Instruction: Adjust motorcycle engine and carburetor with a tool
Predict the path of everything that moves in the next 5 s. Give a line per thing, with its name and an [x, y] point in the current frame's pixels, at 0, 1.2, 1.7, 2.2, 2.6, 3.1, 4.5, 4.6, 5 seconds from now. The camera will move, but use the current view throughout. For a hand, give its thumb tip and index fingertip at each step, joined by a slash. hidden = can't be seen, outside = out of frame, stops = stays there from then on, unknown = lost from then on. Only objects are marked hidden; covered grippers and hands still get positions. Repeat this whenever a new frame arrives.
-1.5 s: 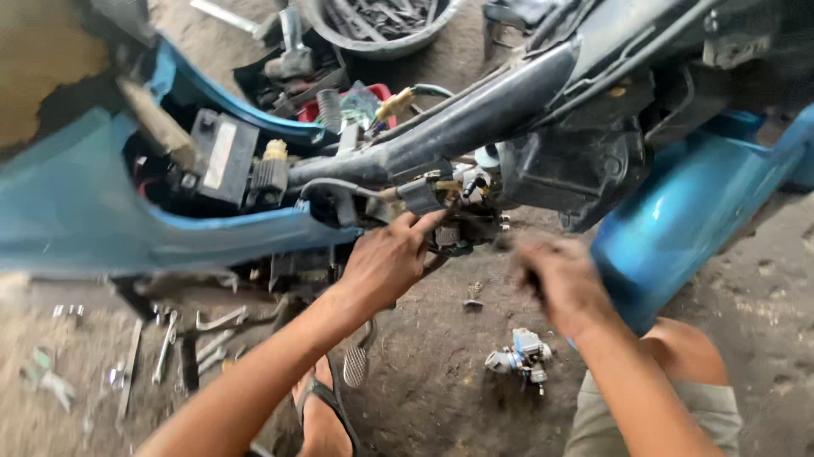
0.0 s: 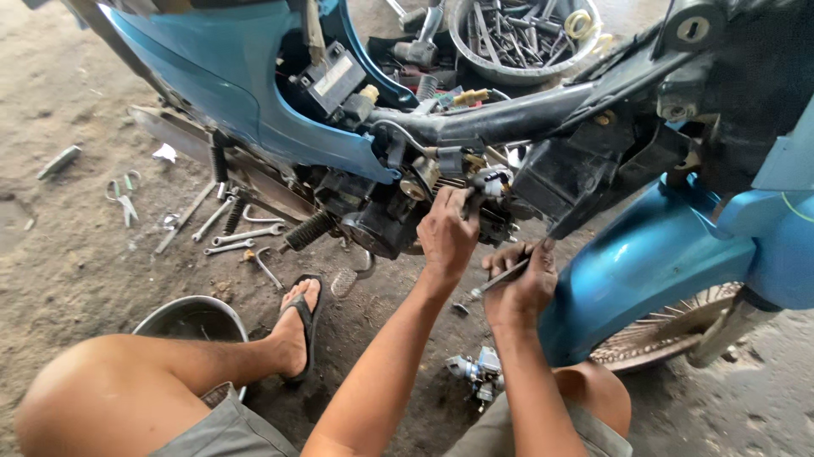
left hand: [477, 199]/[470, 195] [483, 200]/[473, 193] [451, 212]/[452, 206] [491, 247]/[464, 202] [488, 240]/[452, 200] [480, 238]/[450, 195] [493, 245]/[464, 203] [489, 244]/[457, 199] [485, 248]/[453, 196]
right hand: [550, 242]/[525, 253] [530, 238]/[515, 249] [513, 213]/[554, 211] [524, 189]/[538, 199] [531, 195]/[522, 228] [560, 193]/[553, 219] [543, 185]/[565, 203] [543, 185]/[555, 206] [551, 183]/[532, 209]

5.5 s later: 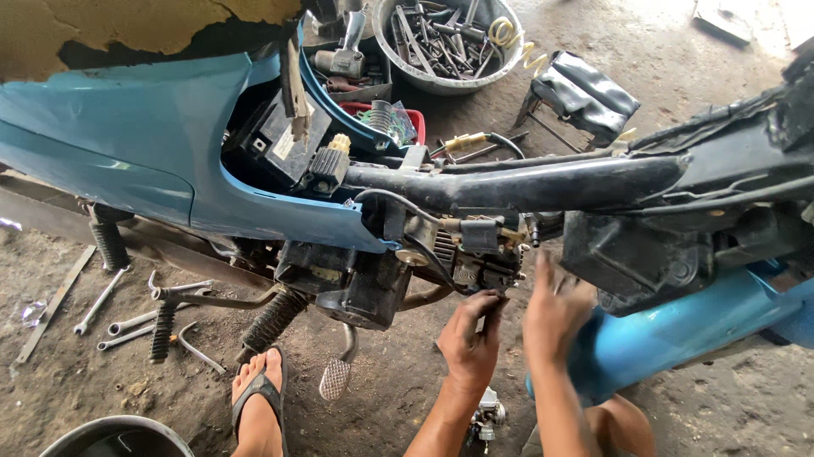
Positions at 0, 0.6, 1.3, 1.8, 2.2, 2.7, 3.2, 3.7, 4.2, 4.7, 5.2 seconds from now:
small steel combination wrench: hidden [531, 273] [502, 270] [499, 270] [507, 274] [503, 272] [498, 267] [498, 270] [502, 268] stops
left hand: [502, 303]/[495, 298] [470, 300]/[456, 292] [439, 284]/[445, 289] [428, 283]/[435, 288] [432, 286]/[438, 290] [428, 284]/[435, 288] [451, 291]/[442, 279] [466, 300]/[448, 278] [457, 298]/[442, 279] [448, 298]/[439, 280] [437, 294]/[433, 278]
right hand: [540, 247]/[553, 260] [499, 268]/[509, 262] [481, 251]/[495, 261] [477, 242]/[490, 260] [491, 258]/[497, 261] [487, 258]/[492, 255] [482, 251]/[493, 264] [486, 260]/[490, 261] [489, 257]/[495, 260] stops

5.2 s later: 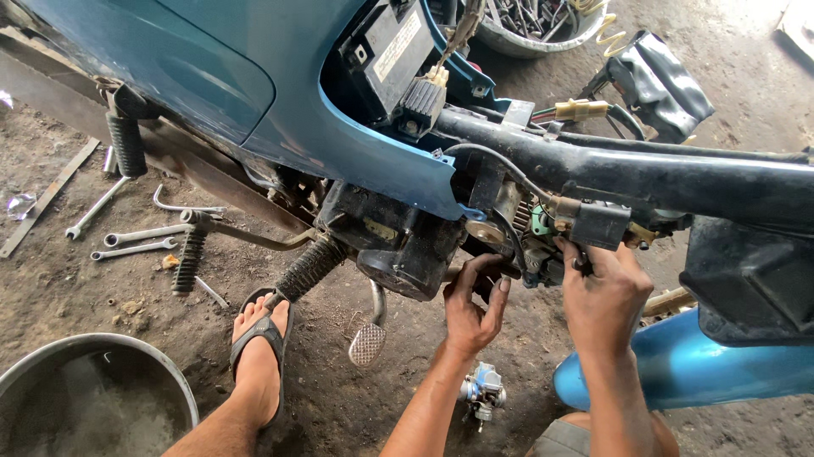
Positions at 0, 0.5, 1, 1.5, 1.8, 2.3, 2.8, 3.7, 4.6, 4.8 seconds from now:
small steel combination wrench: [581, 259] [575, 252] [575, 253] [601, 260] [578, 331] [625, 360] [658, 386] [663, 394] [657, 392] [656, 391]
left hand: [504, 277]/[501, 258] [503, 275]/[503, 259] [502, 278]/[504, 263] [513, 295]/[517, 286] [543, 246]/[552, 233] [544, 240]/[545, 224] [565, 242]/[560, 236] [587, 244]/[571, 246] [569, 244]/[566, 237] [584, 250]/[584, 242]
right hand: [563, 247]/[573, 249] [562, 235]/[566, 260] [555, 235]/[572, 260] [594, 245]/[598, 245] [552, 318]/[537, 313] [605, 333]/[589, 331] [638, 362]/[615, 358] [643, 371]/[621, 373] [639, 368]/[616, 365] [637, 368]/[613, 366]

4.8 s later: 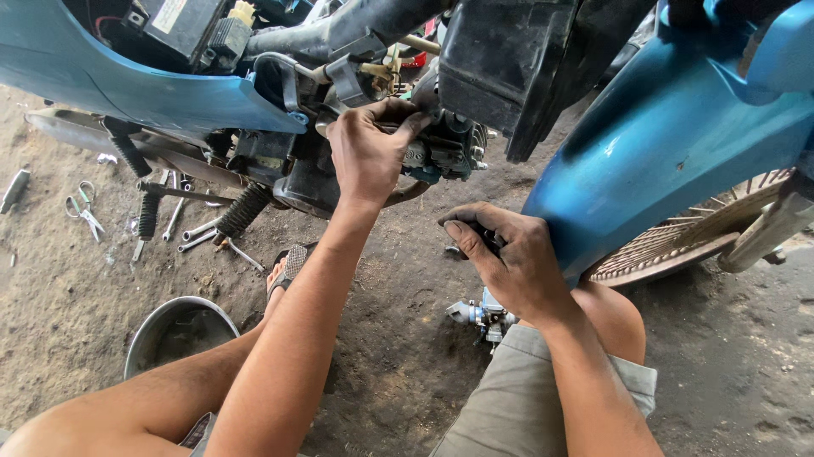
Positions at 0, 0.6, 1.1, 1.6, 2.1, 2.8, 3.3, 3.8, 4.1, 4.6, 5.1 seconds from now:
small steel combination wrench: [491, 239] [488, 239] [489, 238] [490, 238] [490, 239] [491, 238] [488, 237] [486, 232] [469, 223] [447, 212] [467, 152]
left hand: [423, 118]/[420, 110] [417, 116]/[415, 107] [418, 118]/[419, 109] [418, 117]/[413, 109] [418, 118]/[415, 110] [416, 116]/[412, 113] [416, 117]/[408, 119] [416, 120]/[415, 118] [379, 140]/[370, 119] [365, 124]/[389, 105] [347, 117]/[367, 123]
right hand: [452, 216]/[441, 222] [451, 214]/[443, 221] [450, 216]/[443, 222] [453, 214]/[442, 221] [450, 217]/[443, 223] [451, 215]/[443, 221] [450, 214]/[441, 222] [454, 216]/[441, 214] [471, 206]/[448, 226] [467, 193]/[454, 199] [478, 156]/[485, 137]

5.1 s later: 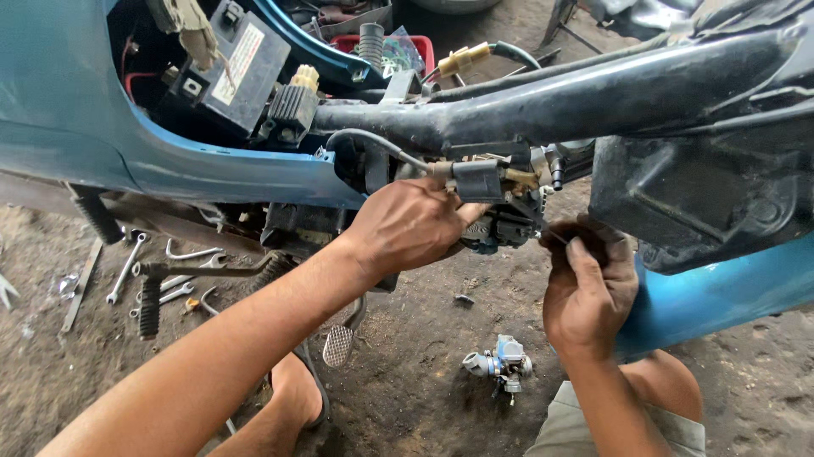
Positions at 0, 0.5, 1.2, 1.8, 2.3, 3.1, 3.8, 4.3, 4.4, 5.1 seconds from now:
small steel combination wrench: [560, 239] [533, 225] [471, 239] [458, 253] [537, 227] [457, 249] [551, 221] [560, 198] [560, 204] [564, 219]
left hand: [454, 210]/[466, 213] [464, 210]/[465, 212] [439, 204]/[434, 223] [445, 212]/[452, 214] [454, 208]/[441, 218] [458, 204]/[457, 210] [450, 215]/[452, 222] [443, 210]/[433, 229] [456, 207]/[441, 225] [454, 215]/[456, 225]
right hand: [574, 245]/[583, 227] [567, 232]/[551, 241] [448, 268]/[433, 280] [410, 248]/[408, 263] [570, 229]/[559, 229] [434, 253]/[419, 279] [578, 210]/[577, 226] [593, 193]/[581, 202] [598, 200]/[579, 207] [547, 200]/[546, 205]

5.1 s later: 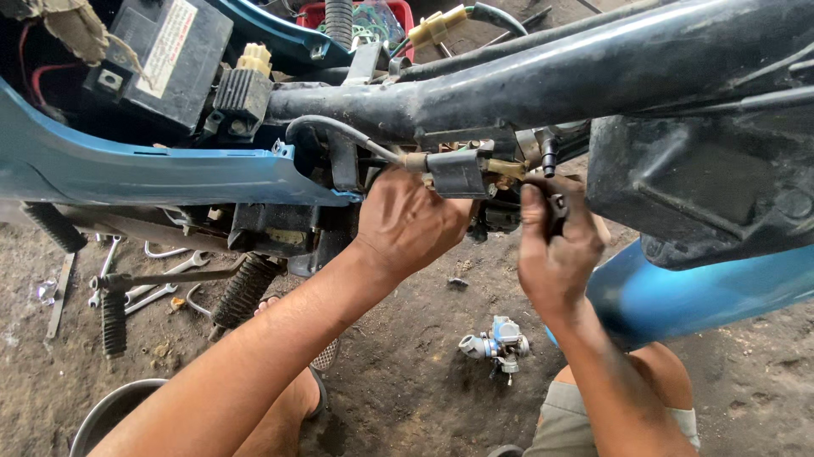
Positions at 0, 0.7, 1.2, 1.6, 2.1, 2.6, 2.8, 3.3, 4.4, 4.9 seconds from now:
small steel combination wrench: [556, 204] [497, 214] [532, 218] [541, 222] [521, 230] [511, 226] [510, 225] [515, 224] [499, 213] [544, 279]
left hand: [437, 204]/[438, 216] [444, 210]/[438, 214] [425, 239]/[436, 235] [423, 245]/[425, 241] [419, 239]/[420, 238] [418, 238]/[421, 239] [420, 237]/[419, 238] [419, 239]/[417, 242] [415, 238]/[420, 241] [435, 210]/[445, 217]
right hand: [536, 184]/[536, 189] [473, 195]/[490, 195] [515, 191]/[519, 204] [520, 201]/[523, 196] [503, 207]/[510, 209] [497, 203]/[509, 210] [488, 202]/[504, 219] [498, 196]/[506, 223] [486, 189]/[499, 233] [557, 246]/[514, 258]

